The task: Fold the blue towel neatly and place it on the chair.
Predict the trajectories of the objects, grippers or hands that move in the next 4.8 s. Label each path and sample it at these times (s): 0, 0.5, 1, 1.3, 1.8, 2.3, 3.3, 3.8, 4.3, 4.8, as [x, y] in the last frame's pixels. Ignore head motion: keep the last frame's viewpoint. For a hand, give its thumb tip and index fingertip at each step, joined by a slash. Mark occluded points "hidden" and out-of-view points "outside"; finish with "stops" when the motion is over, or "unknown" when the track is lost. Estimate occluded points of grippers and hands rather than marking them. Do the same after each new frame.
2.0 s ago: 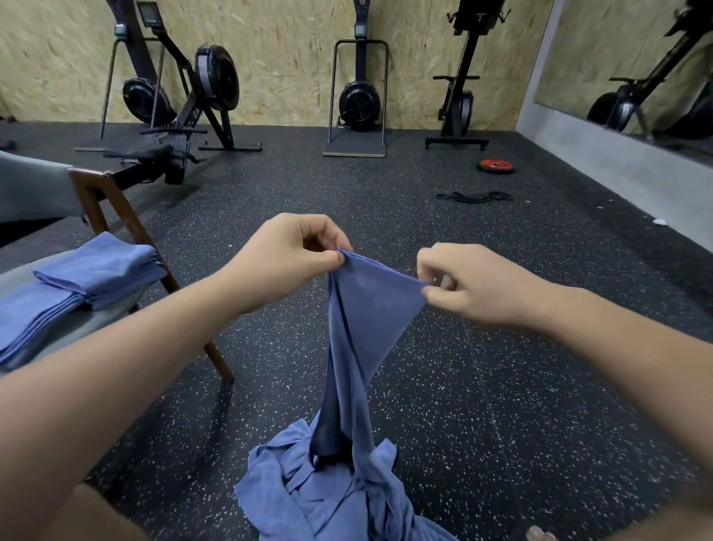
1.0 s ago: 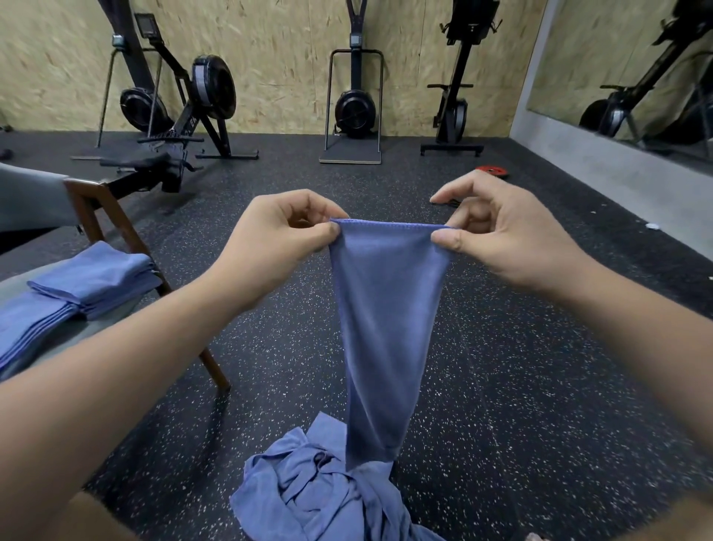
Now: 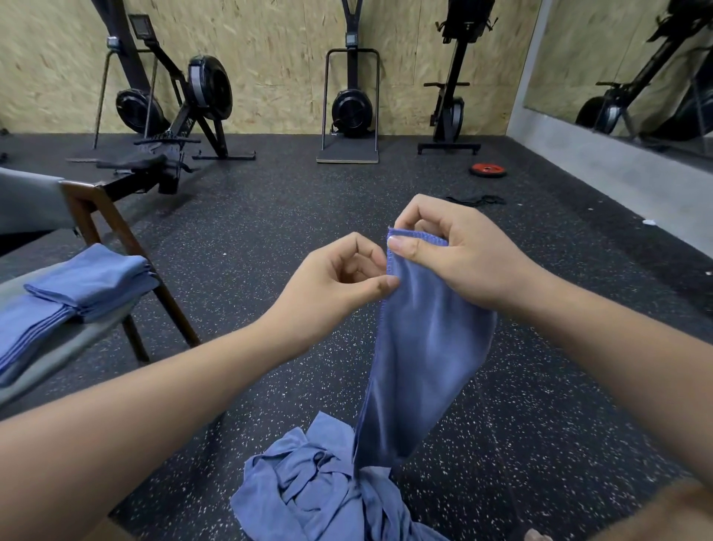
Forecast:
blue towel: [421, 340] [415, 327] [389, 311] [386, 349] [393, 350] [381, 316] [400, 382] [398, 330] [399, 319] [400, 320]
left hand: [392, 283]/[380, 276] [387, 310]/[367, 319] [361, 282]/[355, 288] [379, 293]/[376, 301] [371, 314]/[365, 316] [333, 310]/[314, 317] [366, 332]/[352, 335] [327, 315]/[315, 319] [302, 306]/[299, 313] [299, 300]/[286, 302]
right hand: [393, 242]/[406, 248] [423, 208]/[430, 214] [419, 225]/[427, 219] [378, 298]/[388, 292] [402, 294]/[411, 294] [435, 256]/[443, 258] [384, 338]/[393, 335] [417, 298]/[429, 297] [437, 292]/[447, 291] [444, 294]/[452, 292]

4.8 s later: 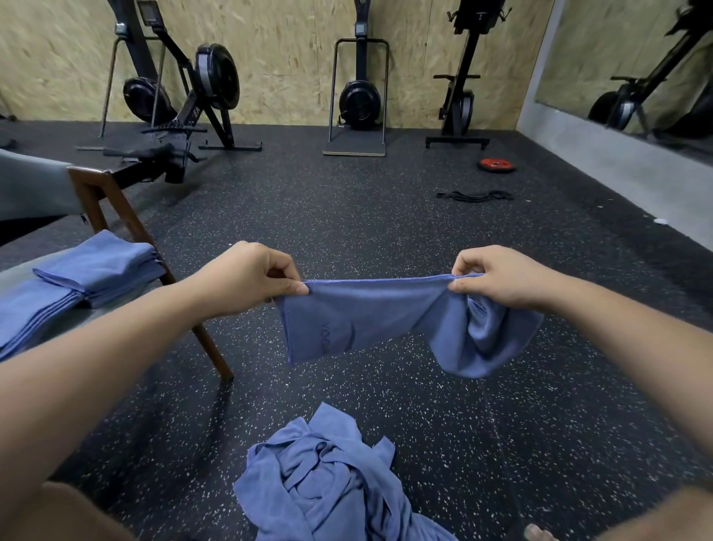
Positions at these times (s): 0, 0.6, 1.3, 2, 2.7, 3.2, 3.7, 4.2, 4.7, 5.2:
blue towel: [407, 312] [408, 301] [348, 373] [348, 349] [388, 337] [389, 354] [377, 317] [371, 333] [331, 375] [385, 366]
left hand: [306, 290]/[293, 291] [299, 271]/[300, 261] [335, 297]/[334, 293] [359, 289]/[371, 272] [354, 281]/[368, 289] [364, 289]/[340, 296] [337, 287]/[323, 295] [342, 275]/[321, 274] [368, 319]/[356, 299] [382, 318]/[365, 297]
right hand: [452, 287]/[460, 286] [455, 279]/[463, 278] [372, 306]/[365, 292] [379, 302]/[365, 290] [397, 270]/[409, 281] [393, 275]/[398, 275] [411, 271]/[417, 272] [420, 272]/[425, 275] [373, 339]/[372, 305] [371, 299]/[382, 302]

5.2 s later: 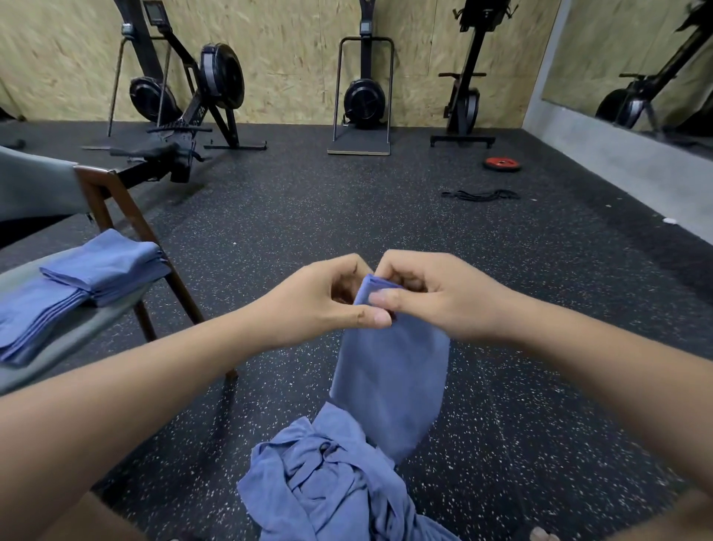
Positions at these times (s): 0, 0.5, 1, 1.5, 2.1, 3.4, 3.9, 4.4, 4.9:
blue towel: [390, 368] [410, 286] [405, 263] [393, 300] [383, 342] [363, 326] [389, 322] [358, 312] [301, 306]
left hand: [387, 319]/[370, 298] [341, 316]/[328, 305] [311, 265]/[299, 258] [323, 256]/[311, 258] [369, 275]/[360, 279] [345, 278]/[353, 267] [371, 287]/[377, 238] [365, 290]/[357, 271] [301, 273]/[292, 271]
right hand: [377, 300]/[387, 303] [458, 198]/[455, 205] [491, 193]/[490, 194] [450, 231]/[460, 234] [378, 287]/[388, 281] [390, 307]/[391, 294] [398, 291]/[398, 288] [378, 324]/[375, 285] [342, 296]/[358, 302]

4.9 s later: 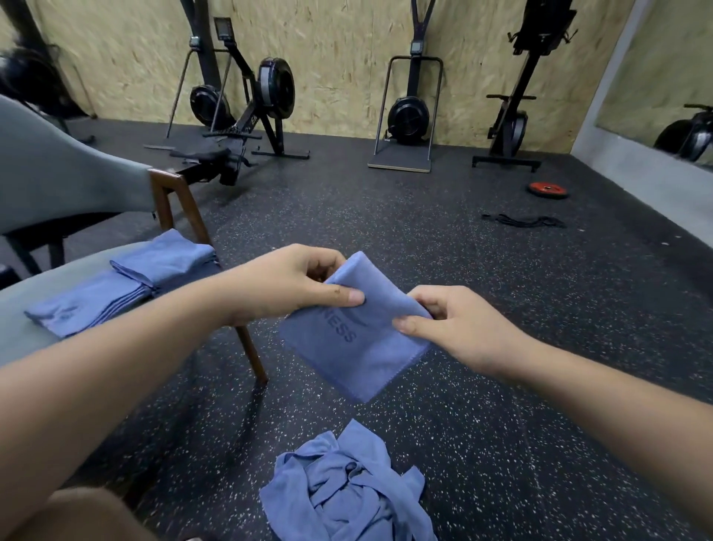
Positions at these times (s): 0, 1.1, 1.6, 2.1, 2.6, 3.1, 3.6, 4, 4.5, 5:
blue towel: [356, 329] [105, 292] [96, 297] [111, 306] [87, 296] stops
blue towel: hidden hidden hidden hidden hidden hidden [355, 511] [363, 491] [380, 368] [427, 320]
left hand: [363, 297]/[350, 293] [83, 258]/[84, 272] [76, 282]/[60, 298] [132, 279]/[127, 265] [232, 293]/[229, 276] [341, 433]/[340, 423] [347, 489]/[351, 467] [353, 434]/[341, 437] [360, 333]/[352, 334] [372, 251]/[368, 262]
right hand: [398, 323]/[412, 330] [135, 293]/[145, 289] [126, 295]/[126, 299] [163, 302]/[159, 305] [258, 330]/[254, 334] [367, 428]/[366, 429] [379, 495]/[377, 485] [383, 438]/[383, 445] [400, 336]/[402, 344] [482, 277]/[483, 284]

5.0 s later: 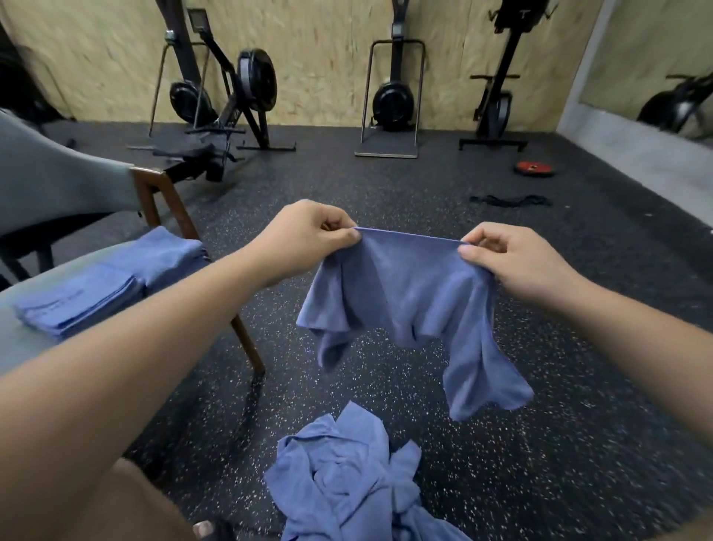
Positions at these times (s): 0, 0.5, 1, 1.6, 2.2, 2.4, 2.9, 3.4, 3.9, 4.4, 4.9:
blue towel: [410, 296] [408, 324] [406, 339] [392, 415] [422, 378] [428, 373] [412, 372] [419, 336] [433, 320] [415, 341] [402, 372]
left hand: [353, 232]/[350, 244] [306, 277]/[312, 274] [324, 270]/[323, 274] [418, 300]/[404, 299] [441, 304]/[405, 311] [416, 294]/[405, 307] [393, 280]/[390, 297] [359, 296]/[358, 299] [322, 271]/[320, 279] [381, 249]/[365, 270] [402, 263]/[400, 281]
right hand: [461, 251]/[461, 258] [491, 261]/[491, 270] [479, 300]/[480, 306] [409, 313]/[427, 321] [417, 278]/[433, 295] [415, 275]/[423, 286] [411, 275]/[416, 285] [460, 232]/[460, 243] [497, 213]/[498, 223] [468, 238]/[475, 247] [421, 271]/[422, 281]

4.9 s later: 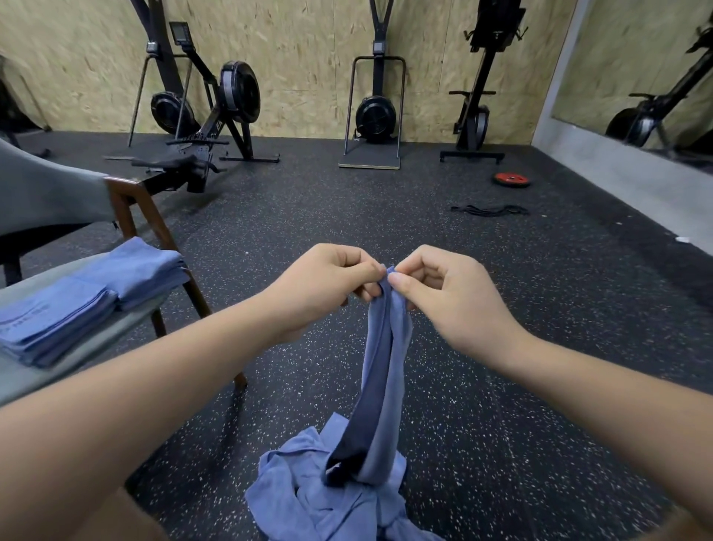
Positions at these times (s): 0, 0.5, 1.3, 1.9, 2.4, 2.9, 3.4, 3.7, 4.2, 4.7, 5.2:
blue towel: [379, 379] [371, 389] [367, 359] [373, 365] [375, 358] [382, 333] [384, 351] [410, 362] [421, 357] [429, 357] [410, 345]
left hand: [378, 271]/[377, 288] [383, 292]/[369, 291] [350, 270]/[346, 273] [345, 282]/[347, 276] [349, 279]/[350, 273] [330, 247]/[331, 246] [382, 269]/[385, 266] [396, 271]/[383, 264] [406, 283]/[396, 276] [421, 315]/[421, 328] [406, 293]/[368, 306]
right hand: [397, 278]/[398, 287] [403, 291]/[384, 291] [416, 335]/[416, 326] [437, 343]/[444, 343] [434, 333]/[433, 336] [444, 264]/[452, 266] [408, 294]/[402, 252] [403, 278]/[410, 281] [418, 255]/[419, 262] [423, 245]/[425, 254] [454, 223]/[452, 234]

